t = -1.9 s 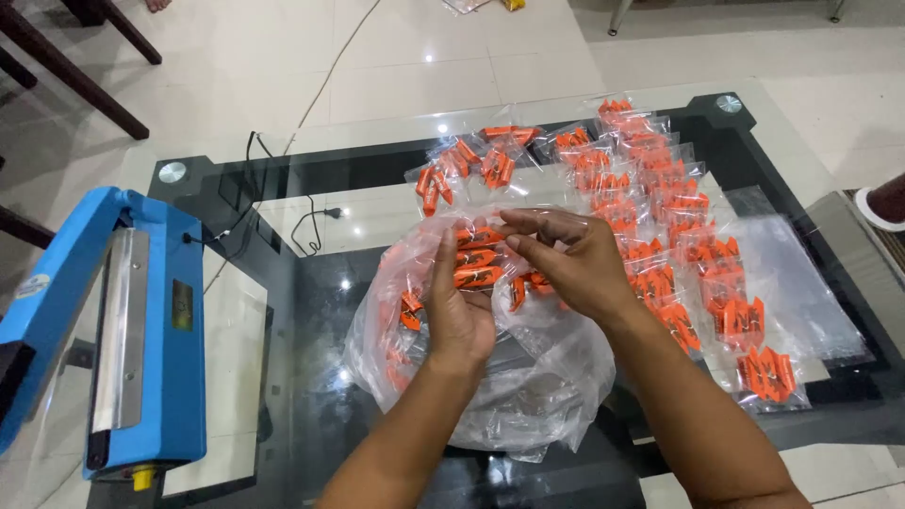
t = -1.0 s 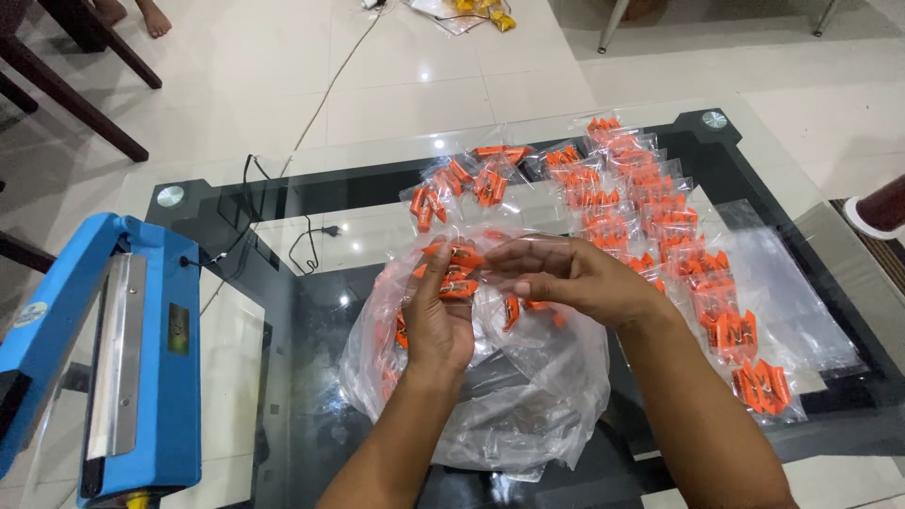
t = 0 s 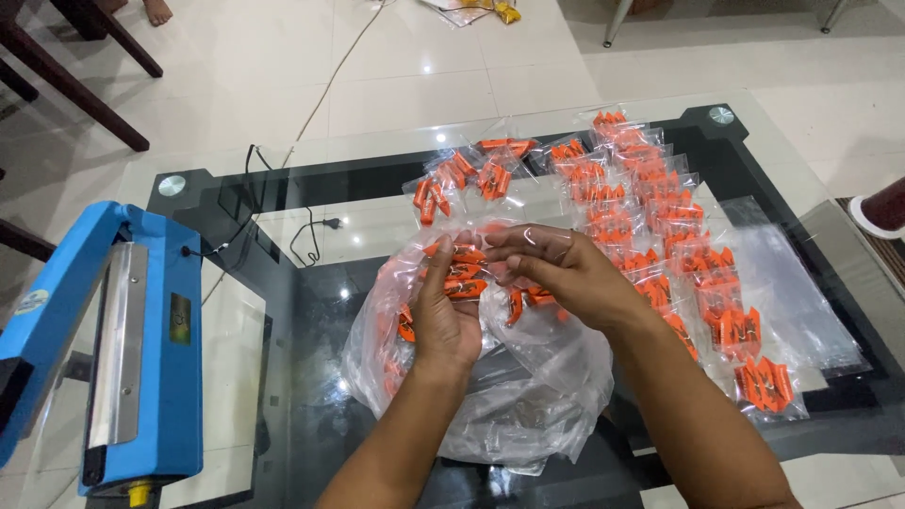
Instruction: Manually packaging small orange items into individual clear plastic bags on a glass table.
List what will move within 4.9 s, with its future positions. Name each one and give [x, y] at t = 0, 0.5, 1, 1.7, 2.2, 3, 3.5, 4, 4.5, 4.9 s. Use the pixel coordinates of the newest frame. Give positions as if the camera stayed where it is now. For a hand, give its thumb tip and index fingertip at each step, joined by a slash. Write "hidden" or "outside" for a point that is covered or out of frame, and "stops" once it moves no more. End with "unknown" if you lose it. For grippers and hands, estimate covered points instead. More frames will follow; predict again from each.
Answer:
clear bag of neatly aligned orange clips: [470, 266] [472, 270] [472, 270] [471, 274] [468, 271] [465, 269] [481, 251] [540, 270] [510, 249] [520, 253]
left hand: [449, 244]/[450, 237] [459, 240]/[455, 236] [457, 245]/[459, 238] [453, 245]/[455, 241] [445, 245]/[450, 238] [425, 241]/[438, 235] [425, 241]/[442, 232] [512, 277]/[514, 259] [489, 267]/[481, 243] [500, 269]/[487, 246]
right hand: [512, 264]/[490, 238] [508, 273]/[488, 238] [510, 275]/[489, 238] [506, 277]/[482, 236] [513, 264]/[489, 230] [515, 261]/[488, 238] [554, 233]/[538, 220] [595, 220]/[604, 199] [541, 230]/[533, 217] [552, 218]/[542, 217]

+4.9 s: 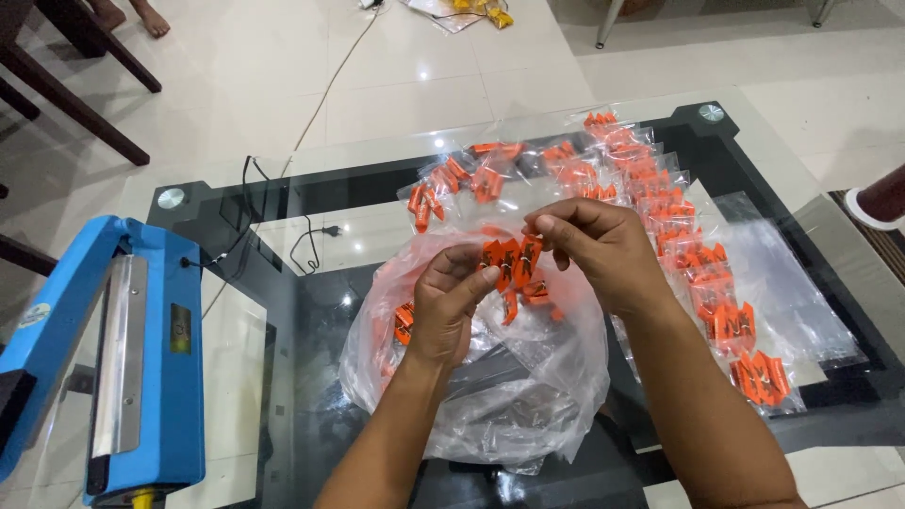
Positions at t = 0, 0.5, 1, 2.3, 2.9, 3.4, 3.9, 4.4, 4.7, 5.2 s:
clear bag of neatly aligned orange clips: [511, 254] [506, 270] [500, 275] [498, 286] [497, 287] [498, 277] [492, 289] [489, 270] [488, 274] [465, 256]
left hand: [492, 271]/[479, 248] [512, 278]/[499, 250] [501, 271]/[494, 254] [500, 264]/[490, 249] [492, 258]/[482, 245] [494, 261]/[478, 239] [494, 263]/[481, 249] [467, 243]/[471, 230] [465, 250]/[457, 235] [434, 231]/[430, 225]
right hand: [540, 219]/[531, 218] [523, 247]/[517, 243] [514, 256]/[506, 247] [497, 264]/[494, 253] [500, 263]/[497, 252] [499, 256]/[498, 242] [487, 269]/[488, 252] [505, 243]/[499, 232] [503, 244]/[501, 231] [484, 279]/[489, 243]

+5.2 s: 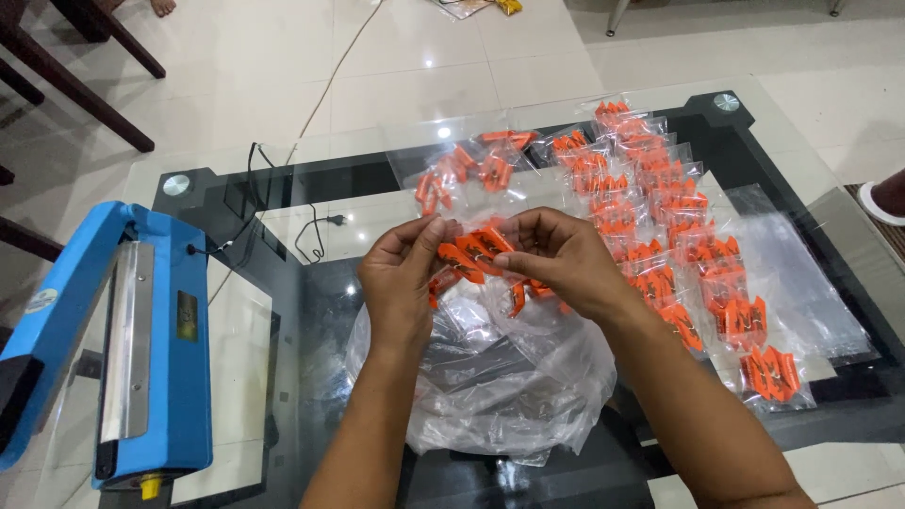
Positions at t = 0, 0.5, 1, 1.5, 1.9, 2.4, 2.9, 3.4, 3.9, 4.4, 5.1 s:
clear bag of neatly aligned orange clips: [474, 246] [461, 252] [467, 253] [481, 261] [487, 255] [486, 256] [486, 257] [485, 256] [491, 248] [520, 275] [514, 275]
left hand: [442, 220]/[438, 214] [480, 246]/[456, 227] [477, 239]/[460, 221] [483, 250]/[478, 228] [469, 235]/[471, 217] [458, 233]/[454, 217] [456, 229]/[433, 231] [463, 243]/[448, 223] [450, 249]/[451, 229] [465, 254]/[468, 246] [517, 265]/[500, 247]
right hand: [493, 269]/[497, 233] [488, 266]/[493, 225] [494, 261]/[491, 246] [504, 240]/[500, 233] [508, 230]/[510, 223] [519, 226]/[520, 219] [522, 227]/[540, 221] [521, 232]/[518, 210] [531, 230]/[524, 218] [563, 240]/[562, 235] [528, 279]/[541, 222]

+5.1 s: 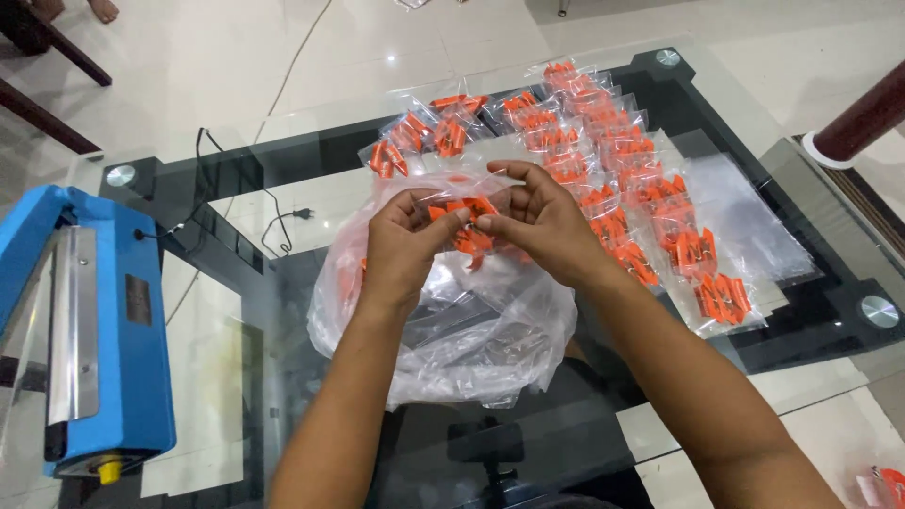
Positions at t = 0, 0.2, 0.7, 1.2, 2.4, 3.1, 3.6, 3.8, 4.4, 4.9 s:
clear bag of neatly aligned orange clips: [464, 216] [468, 212] [668, 89] [600, 139] [649, 291] [645, 287] stops
left hand: [468, 210]/[452, 196] [475, 211]/[454, 192] [487, 223]/[468, 196] [507, 274]/[490, 220] [493, 257]/[483, 222] [487, 248]/[479, 210] [483, 250]/[474, 213] [482, 247]/[473, 207] [476, 246]/[463, 208] [475, 247]/[461, 213]
right hand: [482, 224]/[490, 169] [487, 222]/[496, 171] [685, 98]/[711, 94] [611, 139]/[639, 112] [651, 299]/[674, 265] [589, 315]/[584, 264] [588, 313]/[590, 250] [583, 242]/[584, 184] [502, 175]/[506, 154] [495, 160]/[508, 139]

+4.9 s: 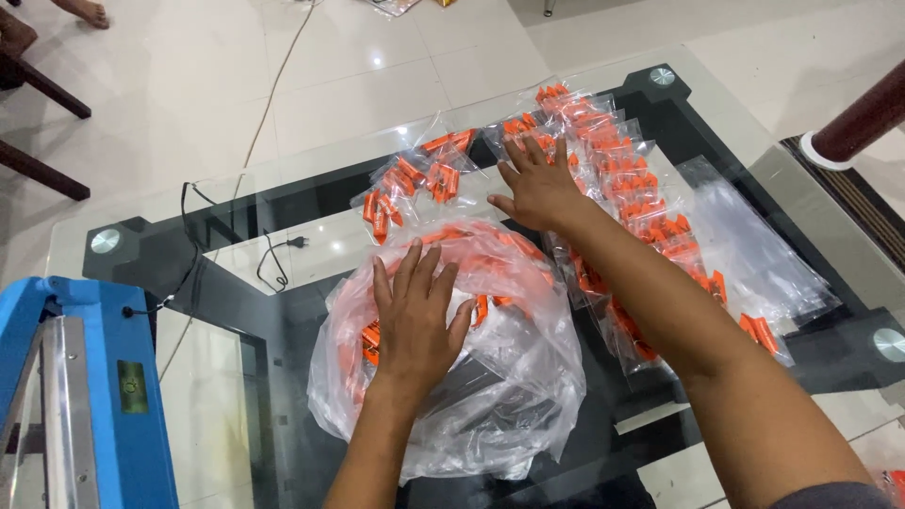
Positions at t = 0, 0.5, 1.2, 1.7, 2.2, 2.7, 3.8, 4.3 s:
small clear plastic bag: [443, 180] [443, 180] [443, 180] [443, 180] [521, 171] [501, 319] [445, 199] [523, 219]
bunch of orange clips: [443, 181] [443, 181] [443, 181] [443, 181] [516, 182] [513, 335] [490, 176] [518, 223]
left hand: [473, 301]/[456, 268] [475, 299]/[458, 262] [428, 309]/[396, 246] [415, 320]/[390, 258] [449, 309]/[417, 240] [505, 318]/[511, 304] [351, 231]/[352, 226] [447, 314]/[441, 300]
right hand: [488, 195]/[500, 170] [581, 318]/[578, 252] [565, 268]/[558, 218] [491, 183]/[487, 159] [549, 131]/[546, 122] [483, 308]/[480, 292] [525, 189]/[516, 154] [561, 205]/[554, 202]

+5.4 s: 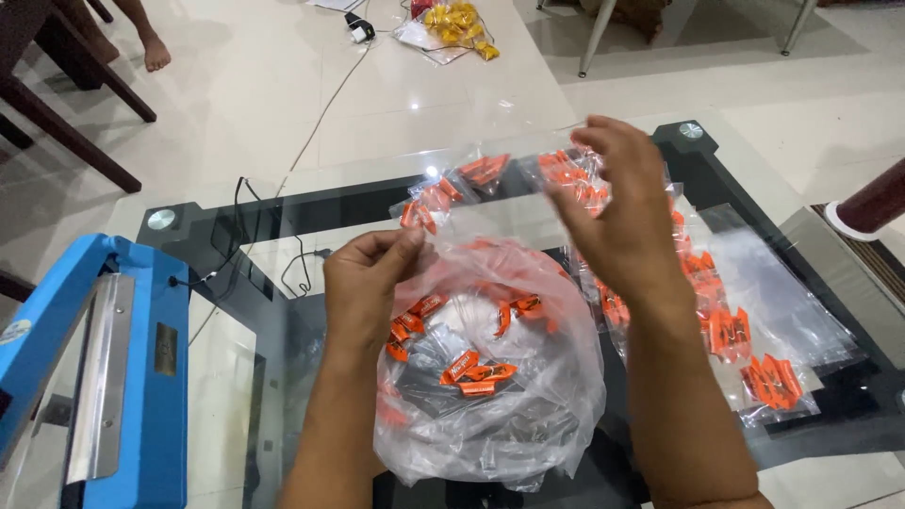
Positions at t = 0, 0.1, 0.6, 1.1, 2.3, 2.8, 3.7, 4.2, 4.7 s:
small clear plastic bag: [488, 205] [459, 170] [443, 177] [428, 203] [394, 192] [356, 218] [345, 247] stops
left hand: [418, 233]/[418, 237] [412, 225]/[412, 234] [403, 216]/[406, 243] [418, 220]/[420, 250] [386, 214]/[393, 253] [345, 220]/[380, 232] [308, 223]/[353, 216] [327, 226]/[351, 219] [325, 227]/[348, 222]
right hand: [547, 187]/[571, 136] [504, 222]/[521, 166] [419, 303]/[437, 226] [475, 216]/[488, 224] [420, 249]/[405, 235] [404, 280]/[396, 266] [394, 314]/[385, 298] [390, 332]/[379, 300] [399, 336]/[383, 309]

